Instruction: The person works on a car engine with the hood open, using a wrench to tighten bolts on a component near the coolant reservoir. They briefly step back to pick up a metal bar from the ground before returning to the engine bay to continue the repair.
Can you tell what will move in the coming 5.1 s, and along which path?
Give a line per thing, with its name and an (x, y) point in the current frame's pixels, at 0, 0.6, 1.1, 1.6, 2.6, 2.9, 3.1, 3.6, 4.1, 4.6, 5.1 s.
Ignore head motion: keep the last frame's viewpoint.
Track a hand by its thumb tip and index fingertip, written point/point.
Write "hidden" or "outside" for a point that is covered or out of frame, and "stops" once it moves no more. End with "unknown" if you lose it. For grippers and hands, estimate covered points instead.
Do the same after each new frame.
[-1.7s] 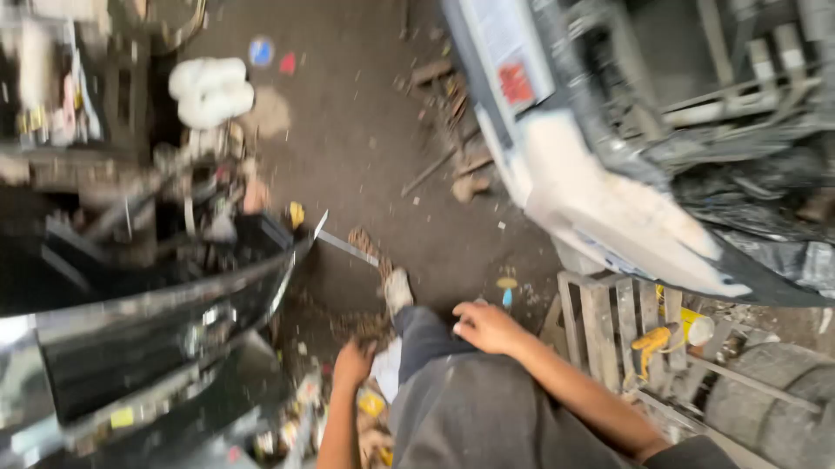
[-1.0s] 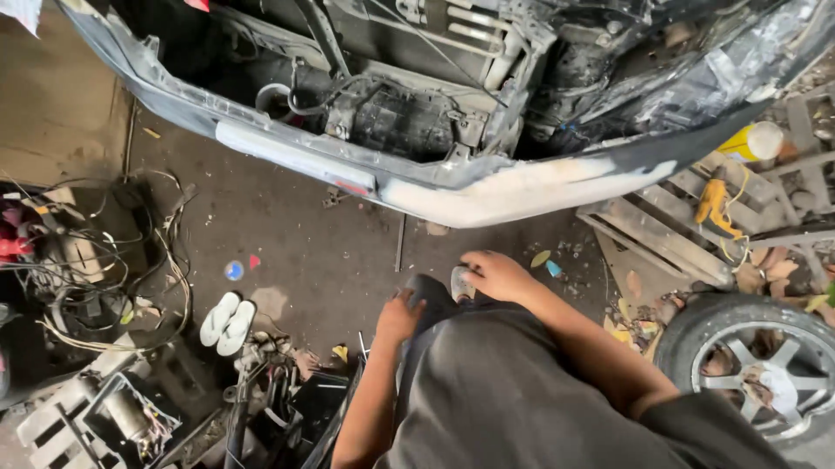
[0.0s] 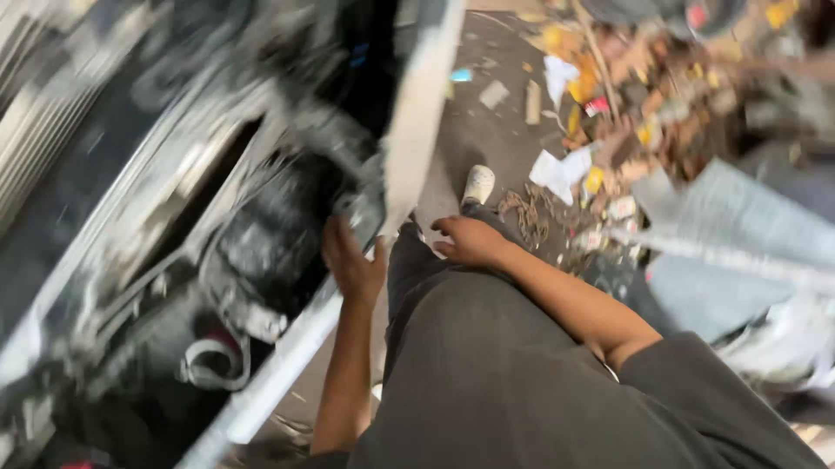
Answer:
flat wooden block: (532, 102) (532, 102) (532, 102) (532, 102) (590, 44) outside outside outside outside outside hidden
left hand: (388, 236)/(352, 213) (474, 191)/(471, 167) (448, 61)/(433, 32) unknown
right hand: (436, 247)/(433, 228) (539, 185)/(541, 175) (565, 141)/(565, 144) (535, 81)/(538, 74) (624, 68)/(619, 39) (620, 38)/(570, 6) outside outside (442, 5)/outside outside outside

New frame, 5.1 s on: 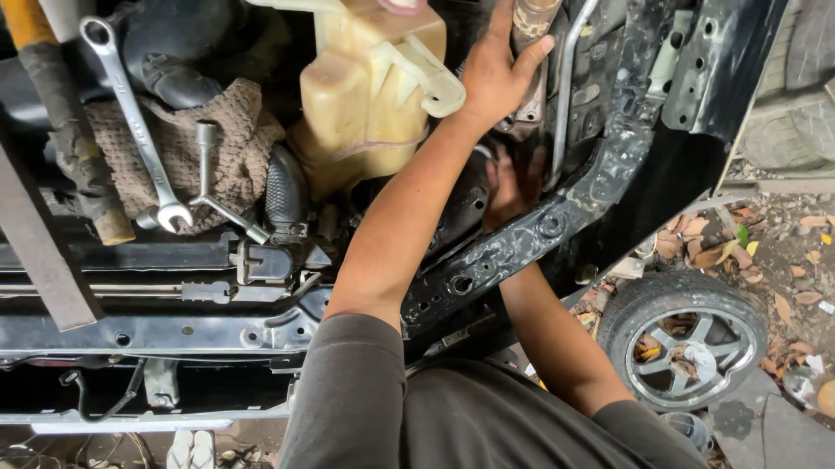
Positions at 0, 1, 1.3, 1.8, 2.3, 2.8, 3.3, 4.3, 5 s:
rusty jack with pipe extension: (530, 42) (552, 40) (563, 58) (562, 68) (534, 62) (508, 64) (500, 60) (530, 51) (544, 46)
left hand: (547, 44)/outside (552, 59)/(537, 3) (561, 87)/(558, 43) (554, 92)/(556, 54) (546, 85)/(549, 47) (550, 60)/(534, 27) (541, 51)/(526, 25) (550, 75)/(545, 28) (551, 78)/(546, 39)
right hand: (510, 165)/(536, 146) (461, 170)/(487, 145) (473, 198)/(490, 170) (479, 132)/(496, 129) (477, 153)/(499, 133) (485, 149)/(496, 146) (481, 134)/(499, 136) (461, 180)/(470, 159) (479, 130)/(505, 135)

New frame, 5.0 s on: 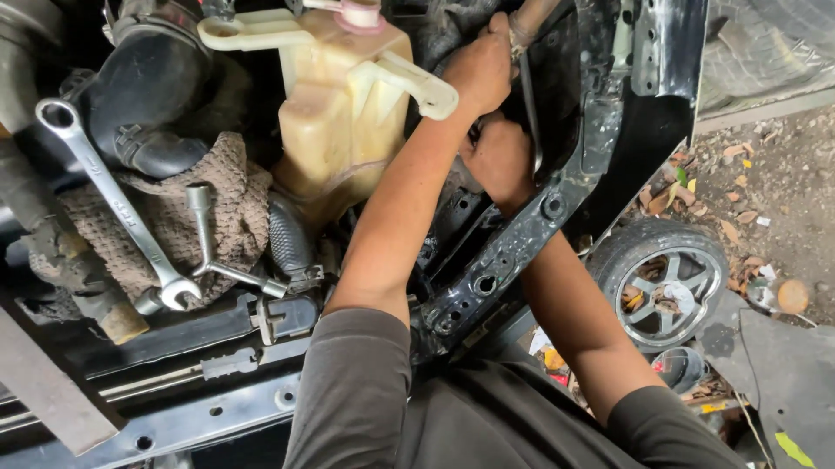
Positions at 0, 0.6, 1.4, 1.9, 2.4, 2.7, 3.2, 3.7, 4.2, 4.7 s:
rusty jack with pipe extension: (517, 39) (523, 43) (530, 45) (529, 42) (527, 42) (524, 53) (525, 54) (529, 47) (532, 41) (529, 40)
left hand: (510, 70)/(498, 35) (511, 67)/(505, 29) (520, 77)/(512, 36) (517, 72)/(511, 34) (515, 83)/(510, 37) (516, 83)/(516, 47) (513, 79)/(517, 39) (515, 79)/(519, 38) (515, 76)/(523, 34) (515, 76)/(522, 31)
right hand: (455, 132)/(479, 131) (458, 132)/(474, 142) (468, 128)/(473, 140) (471, 125)/(479, 138) (482, 118)/(485, 134) (474, 122)/(479, 142) (475, 125)/(485, 136) (484, 120)/(481, 141) (488, 109)/(469, 123) (470, 121)/(489, 128)

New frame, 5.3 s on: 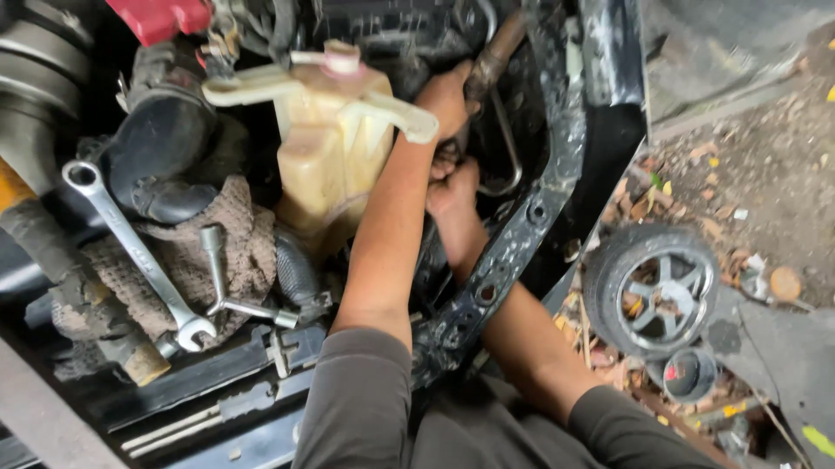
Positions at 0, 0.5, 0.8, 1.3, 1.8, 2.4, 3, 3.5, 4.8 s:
rusty jack with pipe extension: (481, 78) (474, 73) (485, 65) (458, 69) (424, 92) (424, 92) (424, 92) hidden hidden
left hand: (478, 106)/(475, 70) (471, 102)/(469, 71) (476, 97)/(473, 64) (461, 103)/(455, 73) (440, 211)/(430, 202) (232, 359)/(207, 366) unknown
right hand: (461, 144)/(446, 156) (441, 155)/(460, 165) (459, 141)/(450, 162) (444, 145)/(449, 161) (423, 136)/(431, 149) (427, 185)/(432, 183) (467, 289)/(466, 282) (453, 318)/(450, 309) (490, 308)/(483, 302)

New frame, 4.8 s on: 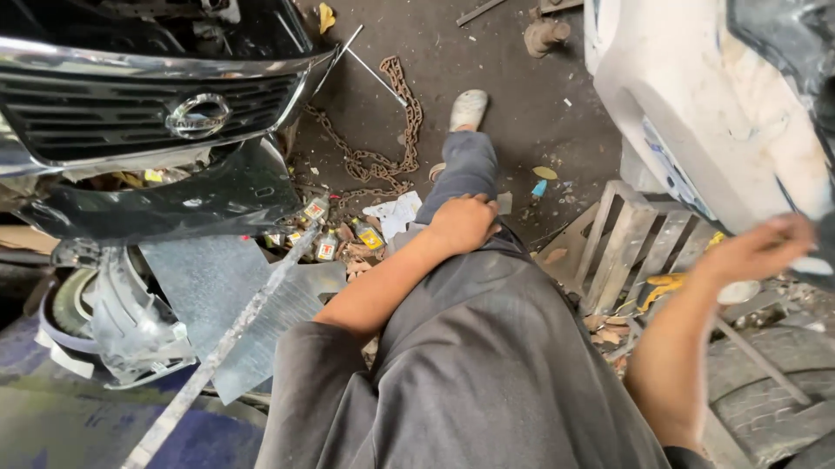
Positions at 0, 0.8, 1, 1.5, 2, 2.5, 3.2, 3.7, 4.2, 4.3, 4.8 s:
metal turnbuckle with hook: hidden outside outside outside outside outside (477, 37) (425, 25) (436, 49) stops
left hand: (497, 233)/(490, 217) (468, 193)/(477, 181) (464, 186)/(473, 179) (460, 178)/(452, 171) (455, 143)/(448, 134) (439, 107)/(435, 104) (438, 99)/(434, 97) (448, 100)/(443, 99) (452, 97)/(448, 96) (454, 96)/(449, 94) (435, 97)/(436, 96)
right hand: (777, 226)/(782, 219) (604, 149)/(602, 147) (581, 138)/(579, 136) (555, 129)/(553, 129) (568, 119)/(566, 121) (504, 96)/(504, 101) (475, 68)/(484, 68) (430, 49)/(439, 40) (465, 62)/(471, 62) (464, 62)/(470, 61) (459, 99)/(458, 95)

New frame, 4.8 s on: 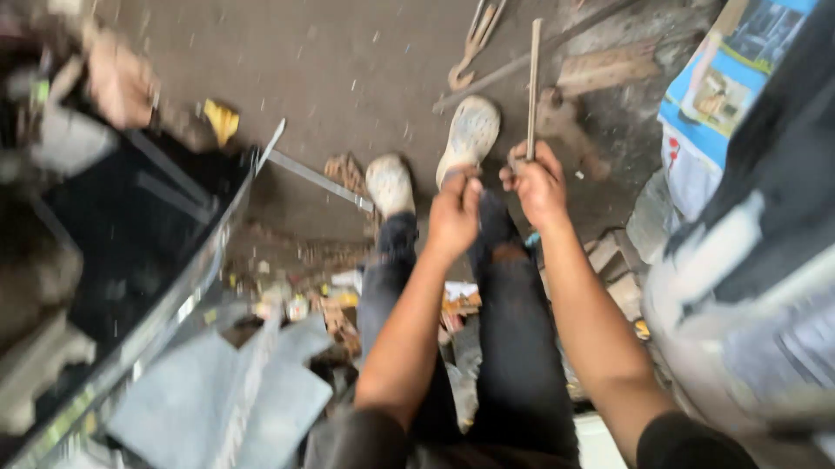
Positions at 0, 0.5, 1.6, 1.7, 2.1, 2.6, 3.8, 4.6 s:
short hollow metal bar: (534, 94) (528, 325) outside outside outside outside hidden hidden
left hand: (479, 184)/(480, 172) (493, 304)/(507, 295) outside outside outside outside outside outside
right hand: (523, 160)/(521, 150) (561, 352)/(557, 332) outside outside outside outside outside outside

